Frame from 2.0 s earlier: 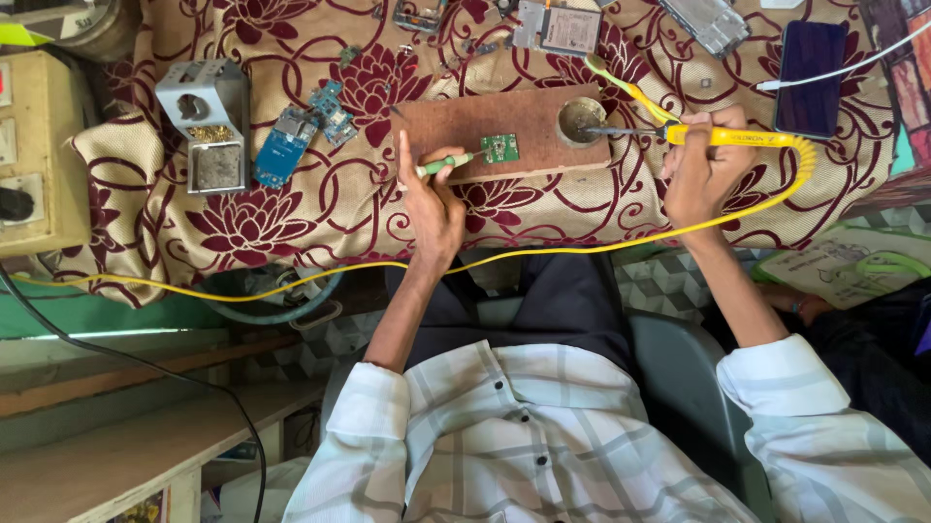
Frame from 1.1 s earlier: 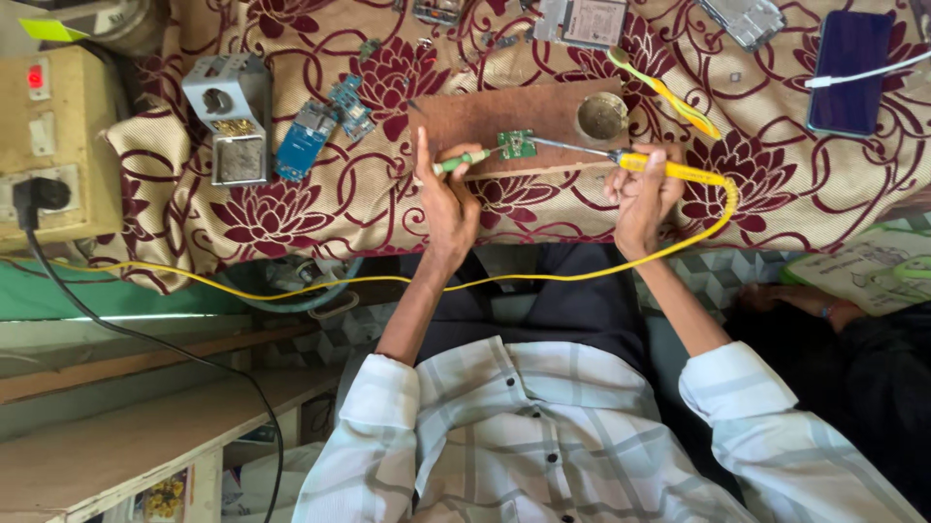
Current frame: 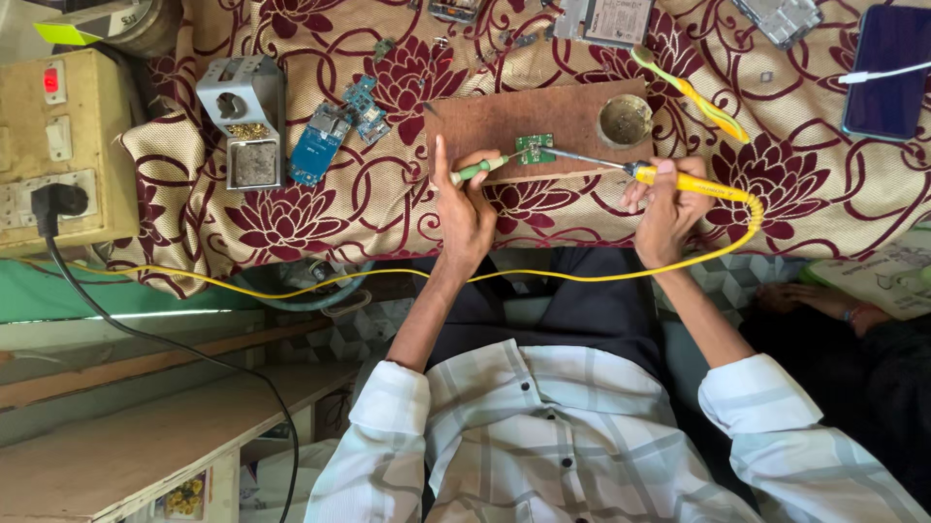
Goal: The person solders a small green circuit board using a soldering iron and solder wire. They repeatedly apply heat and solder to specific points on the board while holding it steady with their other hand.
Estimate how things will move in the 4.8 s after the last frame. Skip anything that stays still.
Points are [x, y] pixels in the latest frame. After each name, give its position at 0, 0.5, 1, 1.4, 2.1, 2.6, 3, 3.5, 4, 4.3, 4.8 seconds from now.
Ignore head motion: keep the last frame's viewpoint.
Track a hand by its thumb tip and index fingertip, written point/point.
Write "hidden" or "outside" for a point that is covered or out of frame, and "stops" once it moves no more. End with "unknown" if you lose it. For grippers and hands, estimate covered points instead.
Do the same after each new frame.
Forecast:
yellow soldering iron: [653, 176] [638, 149] [643, 149] [656, 190] [669, 189] [678, 187] [651, 168] [661, 193] [653, 188] [655, 197] [663, 186]
small green-handled screwdriver: [484, 167] [483, 166] [477, 161] [480, 152] [501, 131] [510, 152] [502, 184] [492, 151] [490, 164] [496, 137] [486, 168]
small green circuit board: [535, 148] [535, 148] [535, 148] [535, 148] [535, 148] [562, 146] [540, 155] stops
left hand: [474, 178]/[440, 137] [473, 175]/[440, 136] [466, 168]/[430, 132] [470, 164]/[446, 130] [483, 143]/[482, 111] [487, 169]/[494, 142] [487, 195]/[491, 179] [476, 162]/[475, 134] [478, 172]/[474, 146] [478, 158]/[487, 128] [465, 183]/[473, 155]
right hand: [663, 163]/[657, 171] [638, 137]/[647, 158] [646, 136]/[644, 150] [672, 178]/[664, 190] [684, 176]/[673, 188] [692, 170]/[679, 183] [662, 154]/[651, 162] [684, 193]/[666, 185] [667, 186]/[654, 179] [672, 193]/[659, 189] [675, 182]/[665, 184]

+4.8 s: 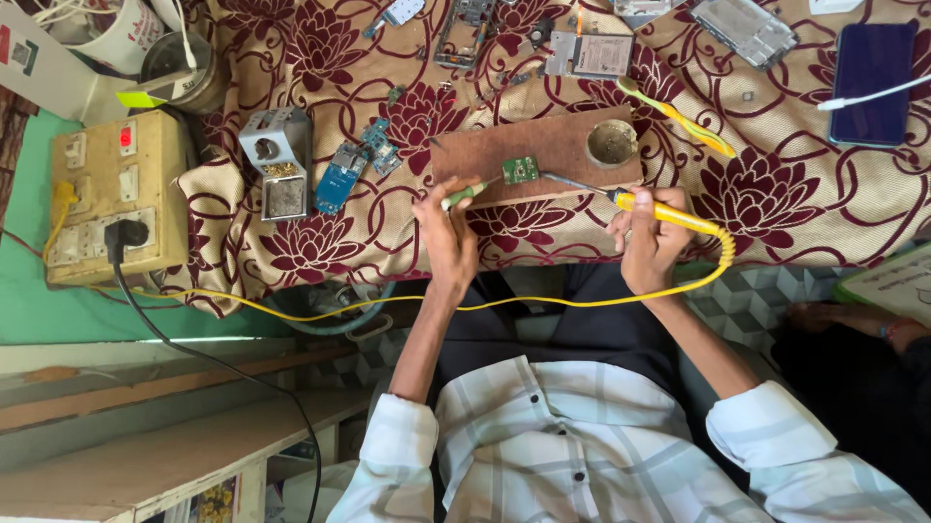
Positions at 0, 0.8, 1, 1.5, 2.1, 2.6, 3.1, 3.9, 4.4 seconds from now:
yellow soldering iron: [636, 203] [644, 169] [634, 184] [636, 190] [634, 191] [637, 192] [638, 194] [613, 171] [650, 166]
left hand: [453, 207]/[456, 181] [453, 198]/[436, 156] [453, 206]/[432, 159] [454, 214]/[422, 161] stops
right hand: [646, 199]/[639, 201] [648, 175]/[648, 160] [647, 178]/[637, 170] [653, 179]/[642, 180] [648, 181]/[639, 182] [652, 179]/[646, 186] [646, 183]/[646, 193] [608, 153]/[622, 168] [667, 151]/[664, 163]

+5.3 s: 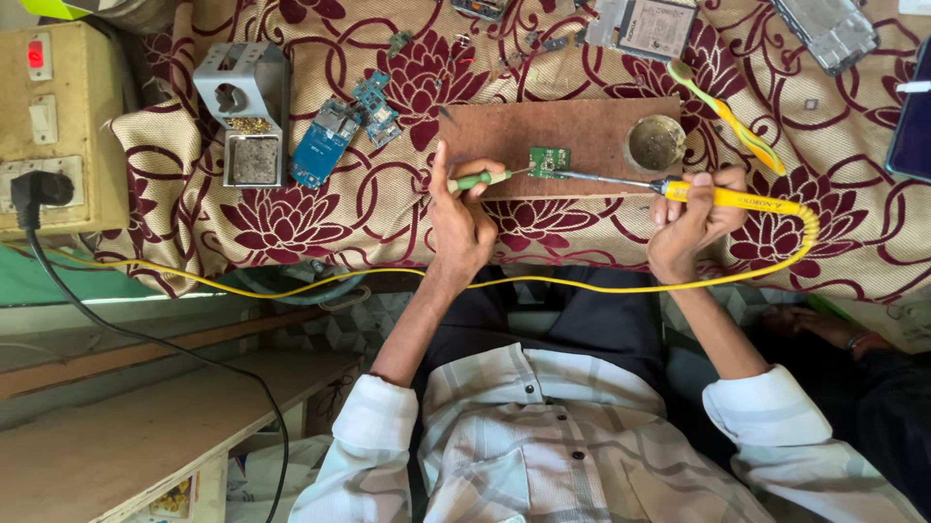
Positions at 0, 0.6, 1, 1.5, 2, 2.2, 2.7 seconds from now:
yellow soldering iron: [685, 192] [670, 186] [663, 182] [633, 168] [638, 131] [627, 125] [599, 116]
small green-handled screwdriver: [484, 179] [488, 176] [485, 176] [486, 174] [461, 160] [482, 145] hidden
left hand: [470, 203]/[441, 141] [471, 201]/[443, 139] [469, 197]/[441, 140] [469, 200]/[443, 138] [450, 170]/[437, 136] [458, 183]/[481, 145] [551, 156]/[541, 77]
right hand: [701, 177]/[697, 191] [673, 169]/[681, 185] [669, 161]/[681, 176] [618, 148]/[640, 172] [610, 114]/[635, 145] [599, 116]/[630, 145] [578, 122]/[599, 125]

